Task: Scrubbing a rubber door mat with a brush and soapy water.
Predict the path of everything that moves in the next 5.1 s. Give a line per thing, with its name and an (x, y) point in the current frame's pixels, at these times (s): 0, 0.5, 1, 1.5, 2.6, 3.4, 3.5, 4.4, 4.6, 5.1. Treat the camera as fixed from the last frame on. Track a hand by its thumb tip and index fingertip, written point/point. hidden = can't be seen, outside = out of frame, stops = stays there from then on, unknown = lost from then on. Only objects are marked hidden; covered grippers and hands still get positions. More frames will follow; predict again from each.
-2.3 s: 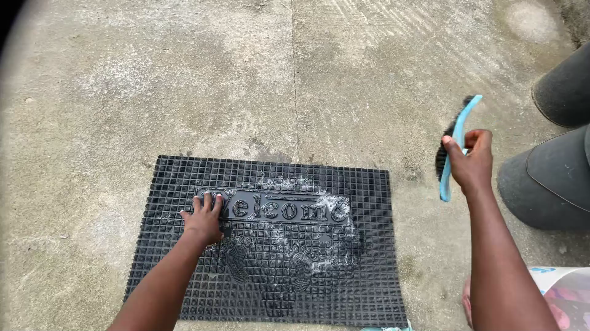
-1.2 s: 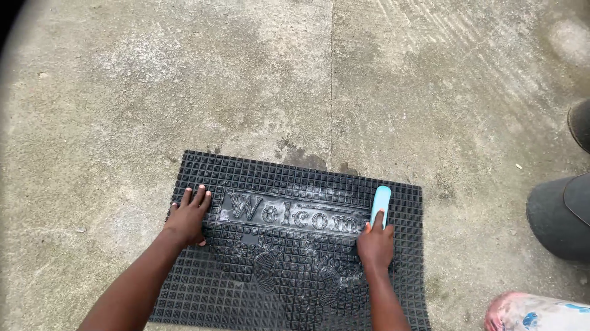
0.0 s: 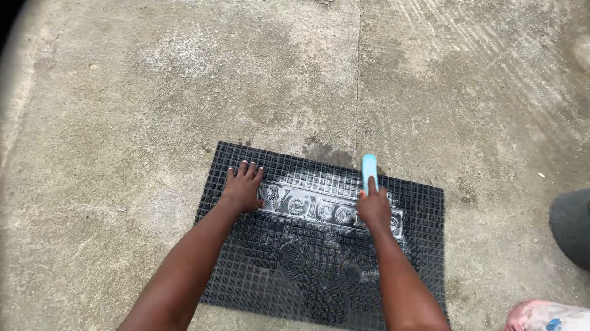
light blue scrub brush: (371, 184) (295, 178) (310, 180) (406, 221) (436, 195) (427, 194) (374, 186) (319, 210) (429, 244) (265, 186)
left hand: (263, 210)/(258, 171) (264, 220)/(254, 170) (269, 219)/(258, 169) (270, 213)/(258, 166) (270, 213)/(257, 164) (275, 214)/(261, 167) (273, 215)/(261, 167) (267, 217)/(258, 169) (249, 216)/(245, 172) (242, 219)/(244, 174)
right hand: (363, 192)/(374, 177) (290, 185)/(296, 168) (303, 183)/(314, 170) (398, 221)/(414, 213) (427, 202)/(437, 187) (414, 197)/(430, 188) (362, 195)/(375, 181) (313, 224)/(318, 205) (418, 248)/(434, 234) (263, 199)/(266, 180)

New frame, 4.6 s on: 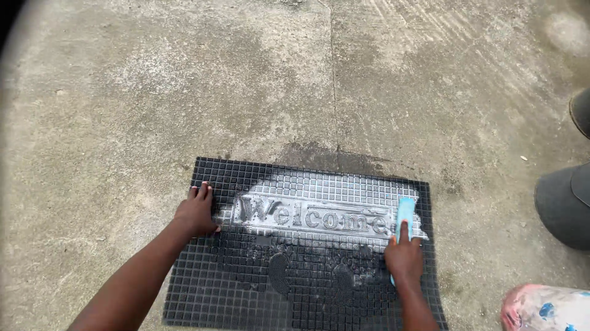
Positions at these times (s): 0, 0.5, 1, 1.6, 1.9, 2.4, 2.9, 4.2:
light blue scrub brush: (403, 232) (232, 198) (274, 186) (341, 191) (224, 205) (329, 214) (327, 226) (278, 187)
left hand: (219, 231)/(210, 185) (212, 236)/(209, 187) (215, 230)/(210, 190) (210, 233)/(202, 186) (199, 232)/(196, 188) (208, 226)/(191, 189) (194, 229)/(191, 186) (197, 236)/(192, 190)
right hand: (393, 238)/(407, 221) (231, 212)/(232, 192) (264, 189)/(278, 173) (330, 195)/(347, 181) (221, 224)/(228, 200) (317, 218)/(334, 203) (319, 235)/(330, 215) (275, 203)/(279, 184)

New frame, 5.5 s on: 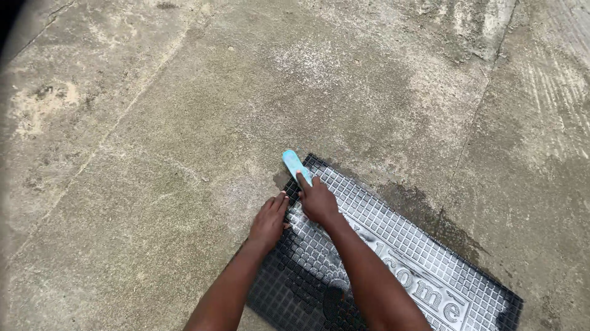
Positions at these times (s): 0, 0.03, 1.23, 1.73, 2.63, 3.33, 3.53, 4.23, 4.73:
light blue scrub brush: (301, 174) (301, 176) (308, 166) (361, 205) (278, 237) (268, 274) (404, 325) outside outside
left hand: (279, 229)/(284, 200) (276, 230)/(283, 203) (282, 241)/(285, 214) (281, 240)/(282, 212) (284, 207)/(285, 204) (311, 222)/(321, 198) (293, 237)/(314, 203) (338, 233)/(331, 206) (332, 249)/(320, 202)
right hand: (304, 191)/(305, 172) (304, 194)/(301, 174) (312, 181)/(308, 164) (348, 224)/(350, 204) (268, 255)/(278, 232) (261, 289)/(261, 269) outside/(407, 320) outside outside

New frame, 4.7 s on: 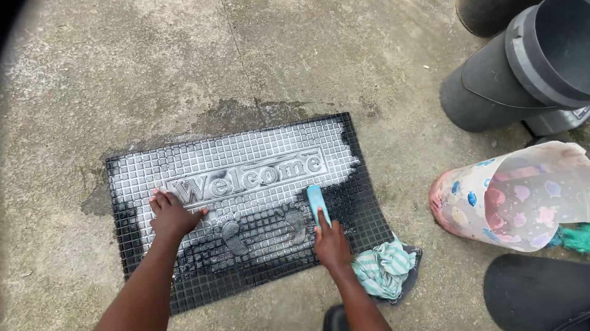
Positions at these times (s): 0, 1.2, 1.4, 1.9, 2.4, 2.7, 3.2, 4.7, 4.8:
light blue scrub brush: (321, 214) (315, 231) (319, 226) (335, 158) (246, 259) (348, 204) (271, 247) (333, 146) (283, 157)
black rubber welcome mat: (245, 208) (261, 212) (260, 209) (245, 207) (244, 201) (252, 196) (245, 192) stops
left hand: (209, 209)/(166, 188) (251, 156)/(233, 153) (247, 148)/(237, 150) (237, 147)/(238, 143) (224, 145)/(224, 144) (213, 151)/(221, 144) (224, 179)/(211, 148) (246, 185)/(206, 167) (255, 188)/(219, 173)
right hand: (316, 230)/(320, 208) (306, 238)/(317, 216) (311, 236)/(321, 214) (333, 171)/(340, 147) (265, 260)/(236, 249) (338, 222)/(351, 200) (274, 263)/(276, 237) (324, 160)/(342, 143) (283, 171)/(295, 151)

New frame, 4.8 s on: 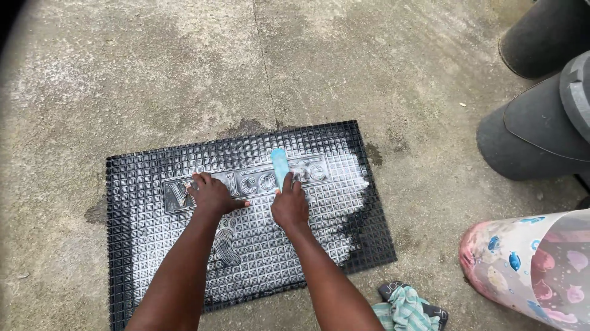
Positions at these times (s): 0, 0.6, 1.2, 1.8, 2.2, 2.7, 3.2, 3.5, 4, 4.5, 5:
light blue scrub brush: (284, 177) (257, 163) (235, 144) (237, 135) (321, 114) (338, 112) (337, 124) (333, 194) (346, 152) (344, 107) (356, 109)
left hand: (251, 206)/(216, 184) (257, 198)/(222, 172) (262, 198)/(227, 168) (265, 194)/(229, 165) (266, 198)/(228, 167) (262, 198)/(225, 167) (262, 198)/(225, 170) (260, 198)/(225, 170) (256, 199)/(224, 170) (261, 198)/(227, 168) (269, 196)/(234, 166)
right hand: (282, 192)/(297, 173) (253, 179)/(266, 157) (235, 161)/(244, 140) (237, 151)/(246, 130) (314, 125)/(329, 111) (331, 126)/(341, 108) (335, 137)/(341, 118) (339, 203)/(340, 181) (344, 167)/(353, 148) (337, 118)/(347, 104) (345, 123)/(353, 108)

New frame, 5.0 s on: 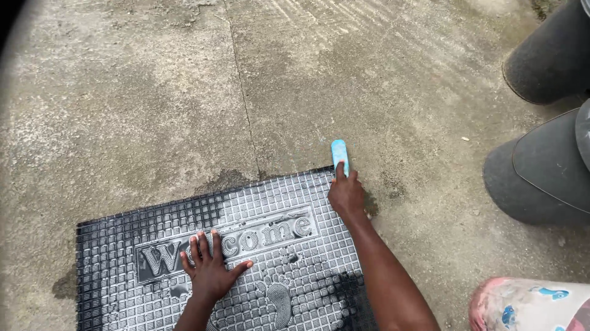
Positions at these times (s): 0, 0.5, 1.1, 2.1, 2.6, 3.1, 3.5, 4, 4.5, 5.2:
light blue scrub brush: (341, 165) (354, 158) (325, 166) (309, 197) (272, 286) (312, 321) (345, 285) (327, 299) (370, 261) (363, 256)
black rubber welcome mat: (227, 267) (227, 267) (227, 267) (227, 267) (227, 267) (227, 267) (213, 272) (214, 285) (224, 310) (233, 292)
left hand: (249, 264)/(211, 231) (252, 265)/(215, 230) (244, 266)/(206, 233) (233, 268)/(199, 235) (230, 272)/(193, 236) (269, 292)/(244, 242) (232, 232)/(216, 185) (244, 214)/(232, 211) (242, 234)/(243, 224) (248, 224)/(251, 213)
right hand: (329, 182)/(338, 164) (347, 170)/(354, 155) (314, 183)/(321, 165) (309, 218)/(308, 196) (280, 311)/(266, 286) outside/(310, 312) (343, 311)/(348, 282) (323, 324)/(328, 295) (360, 281)/(373, 259) (356, 275)/(364, 253)

